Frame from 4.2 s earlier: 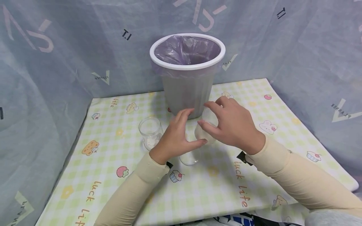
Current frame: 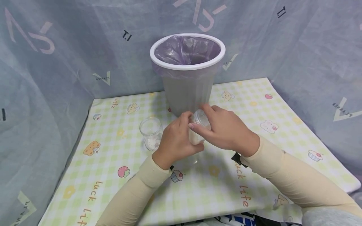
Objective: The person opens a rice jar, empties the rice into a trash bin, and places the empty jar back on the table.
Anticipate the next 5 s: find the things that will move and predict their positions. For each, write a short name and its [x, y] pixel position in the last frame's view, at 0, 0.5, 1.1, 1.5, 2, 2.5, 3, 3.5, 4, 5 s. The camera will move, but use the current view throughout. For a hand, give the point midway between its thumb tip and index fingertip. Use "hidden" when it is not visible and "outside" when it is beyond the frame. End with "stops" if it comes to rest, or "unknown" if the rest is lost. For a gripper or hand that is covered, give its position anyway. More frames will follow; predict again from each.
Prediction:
clear plastic jar of rice: [197, 130] [199, 132] [198, 135] [198, 131] [198, 132] [198, 135] [197, 140] [196, 145] [195, 148] [192, 127]
clear round jar lid: [205, 120] [206, 122] [206, 126] [206, 121] [206, 122] [206, 125] [206, 132] [207, 138] [207, 140] [221, 125]
left hand: [197, 130] [202, 134] [203, 140] [198, 132] [200, 133] [204, 137] [205, 140] [205, 145] [204, 148] [196, 130]
right hand: [196, 118] [198, 122] [196, 124] [196, 115] [197, 120] [196, 125] [196, 130] [197, 138] [198, 142] [212, 122]

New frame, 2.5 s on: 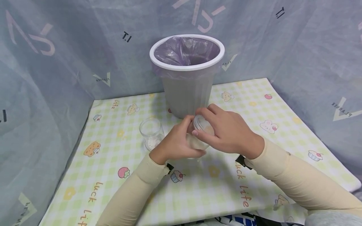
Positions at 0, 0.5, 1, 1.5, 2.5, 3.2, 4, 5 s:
clear plastic jar of rice: [197, 135] [196, 140] [196, 145] [195, 148] [191, 127] [183, 119] [179, 116] [180, 116]
clear round jar lid: [205, 126] [204, 132] [206, 139] [205, 140] [218, 125] [219, 134] [218, 142] [223, 144]
left hand: [204, 137] [204, 140] [205, 145] [204, 148] [196, 130] [188, 122] [184, 117] [185, 118]
right hand: [196, 125] [195, 131] [196, 138] [197, 142] [211, 122] [212, 134] [213, 142] [217, 148]

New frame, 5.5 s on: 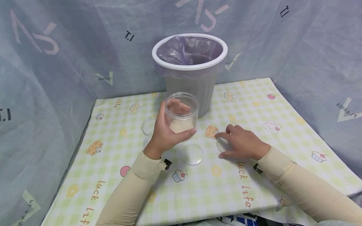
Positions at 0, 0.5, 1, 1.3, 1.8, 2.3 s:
clear plastic jar of rice: [182, 114] [178, 108] [176, 97] [173, 89] [169, 78] [164, 72]
left hand: [186, 116] [183, 111] [181, 100] [177, 93] [172, 81] [167, 75]
right hand: [219, 148] [218, 127] [216, 96] [217, 83] [223, 61] [222, 49]

